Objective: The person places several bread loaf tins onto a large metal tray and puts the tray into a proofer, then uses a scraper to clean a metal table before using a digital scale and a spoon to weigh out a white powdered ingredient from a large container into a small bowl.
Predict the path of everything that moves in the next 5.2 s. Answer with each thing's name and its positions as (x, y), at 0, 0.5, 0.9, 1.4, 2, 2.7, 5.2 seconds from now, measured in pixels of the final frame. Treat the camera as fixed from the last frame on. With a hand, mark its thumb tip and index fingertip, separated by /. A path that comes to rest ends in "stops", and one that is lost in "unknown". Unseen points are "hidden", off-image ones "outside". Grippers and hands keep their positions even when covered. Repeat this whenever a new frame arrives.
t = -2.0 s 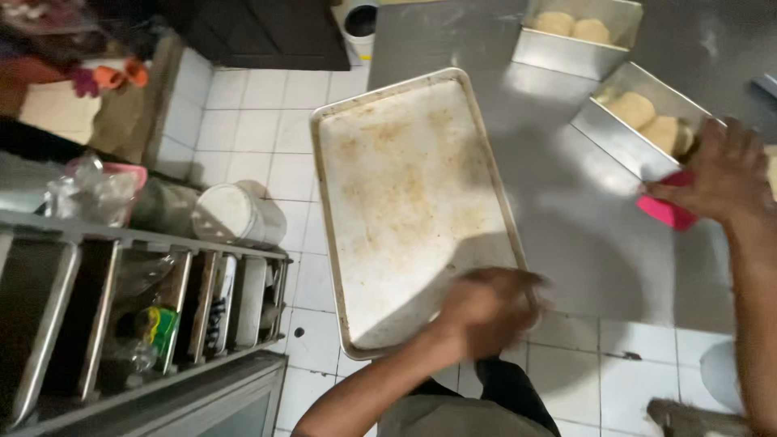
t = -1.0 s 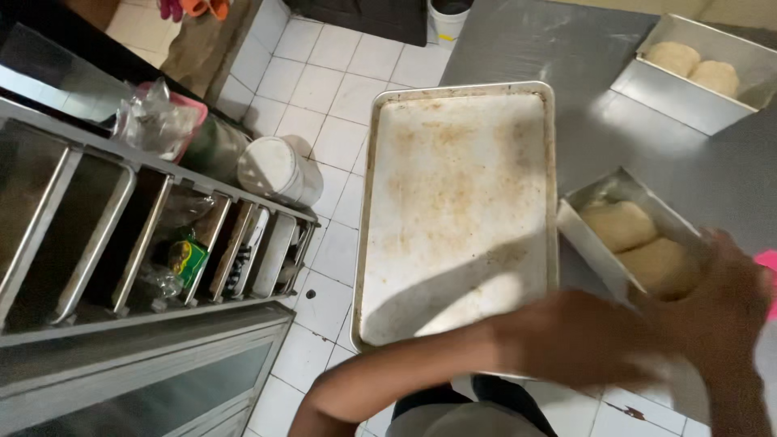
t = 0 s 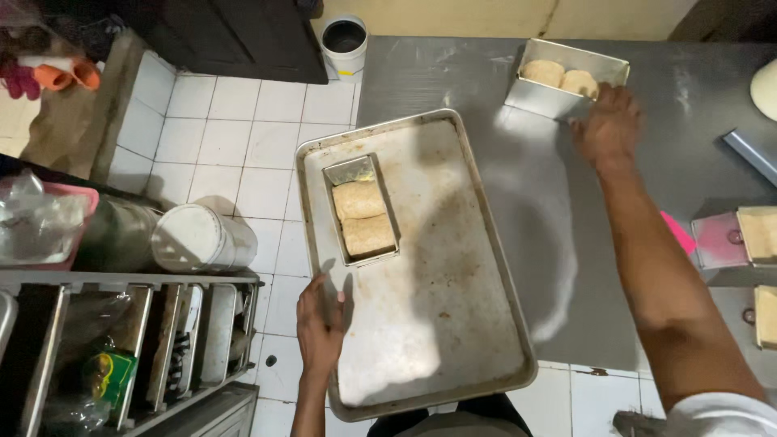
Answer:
metal loaf tin with dough: (567, 83) (571, 108) (463, 191) (429, 197) stops
metal loaf tin with dough: (747, 235) (747, 235) (747, 235) (747, 235) outside outside hidden
metal loaf tin with dough: (755, 318) (755, 318) (755, 318) (755, 318) outside outside hidden
left hand: (340, 303)/(325, 282) (363, 304)/(349, 291) (360, 285)/(342, 277) (353, 299)/(339, 287) outside/(758, 202) (664, 265)/(643, 251) outside
right hand: (572, 126)/(602, 89) (566, 130)/(584, 140) (457, 229)/(467, 233) (454, 260)/(458, 256) outside/(741, 372) (768, 350)/(776, 370) unknown

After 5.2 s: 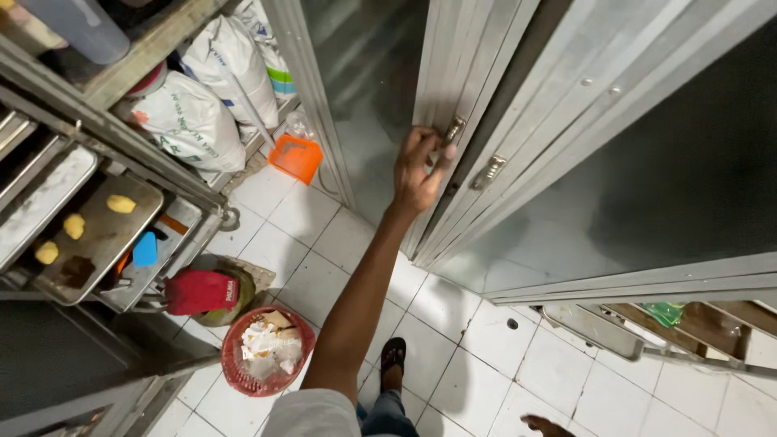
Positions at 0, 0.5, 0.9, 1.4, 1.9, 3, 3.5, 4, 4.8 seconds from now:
metal-framed glass proofer door: (376, 103) (222, 125) (213, 130) outside stops
metal-framed glass proofer door: (631, 182) (631, 182) (610, 214) (681, 256) outside (655, 207) (660, 232) (558, 334) (558, 334)
left hand: (450, 157)/(448, 160) (247, 264)/(217, 245) (145, 179)/(69, 183) (404, 338)/(400, 339) (479, 436)/(481, 436) outside outside outside outside

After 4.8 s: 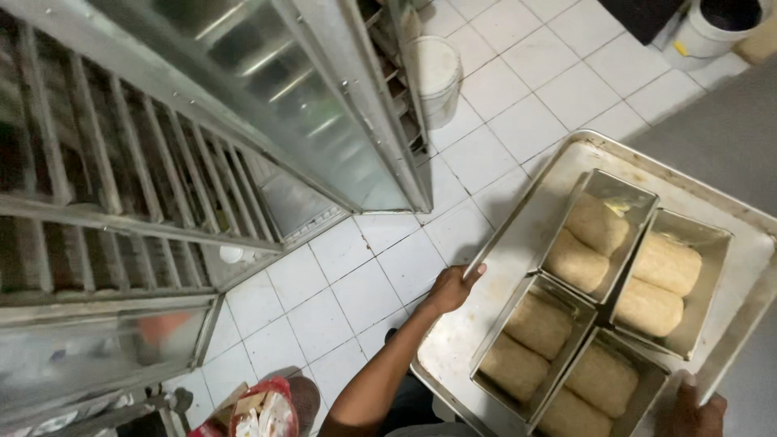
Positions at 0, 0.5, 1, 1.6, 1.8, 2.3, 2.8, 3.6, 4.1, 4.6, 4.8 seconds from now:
large metal baking tray: (607, 313) (458, 330) (334, 348) (148, 419) (75, 405) (31, 364) (13, 363) (49, 296) (75, 266) (65, 242) (52, 235)
left hand: (487, 272)/(473, 287) (405, 313)/(407, 330) (303, 397)/(318, 406) outside outside (44, 408)/(65, 416) (35, 406)/(63, 405) (44, 334)/(63, 340) (52, 316)/(73, 318) (45, 361)/(61, 341) (97, 332)/(101, 333)

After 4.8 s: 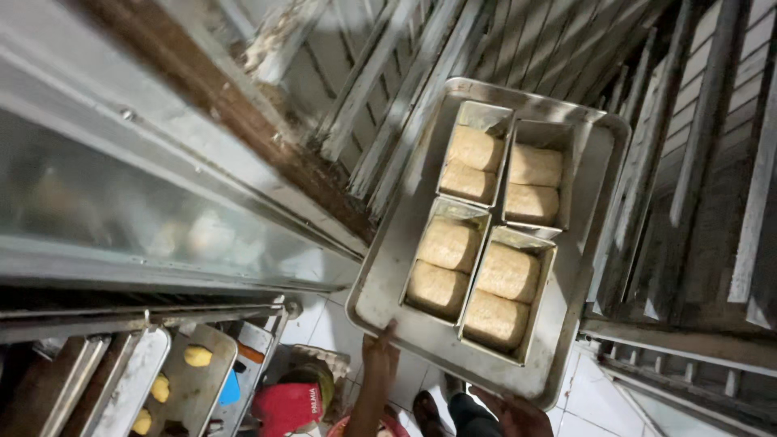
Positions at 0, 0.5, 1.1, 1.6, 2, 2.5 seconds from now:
large metal baking tray: (490, 237) (510, 193) (527, 154) (525, 146) (518, 145) (518, 145)
left hand: (396, 329)/(381, 310) (427, 282)/(411, 272) (437, 235)/(423, 225) (427, 214)/(418, 207) (373, 340)/(385, 338) (359, 409)/(370, 410)
right hand: (512, 402)/(503, 384) (538, 352)/(534, 346) (539, 300)/(533, 299) (540, 280)/(525, 278) (460, 270)/(447, 256) outside

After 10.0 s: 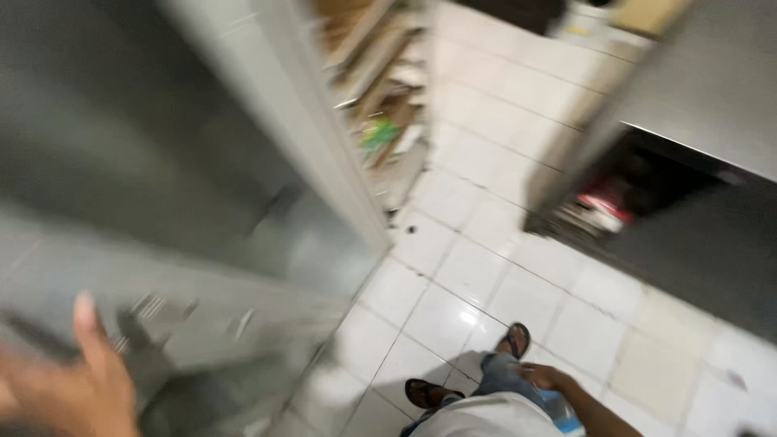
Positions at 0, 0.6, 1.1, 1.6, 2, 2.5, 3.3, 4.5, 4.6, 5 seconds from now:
right hand: (510, 378)/(510, 377) (736, 300)/(662, 254) outside outside outside outside outside outside outside outside

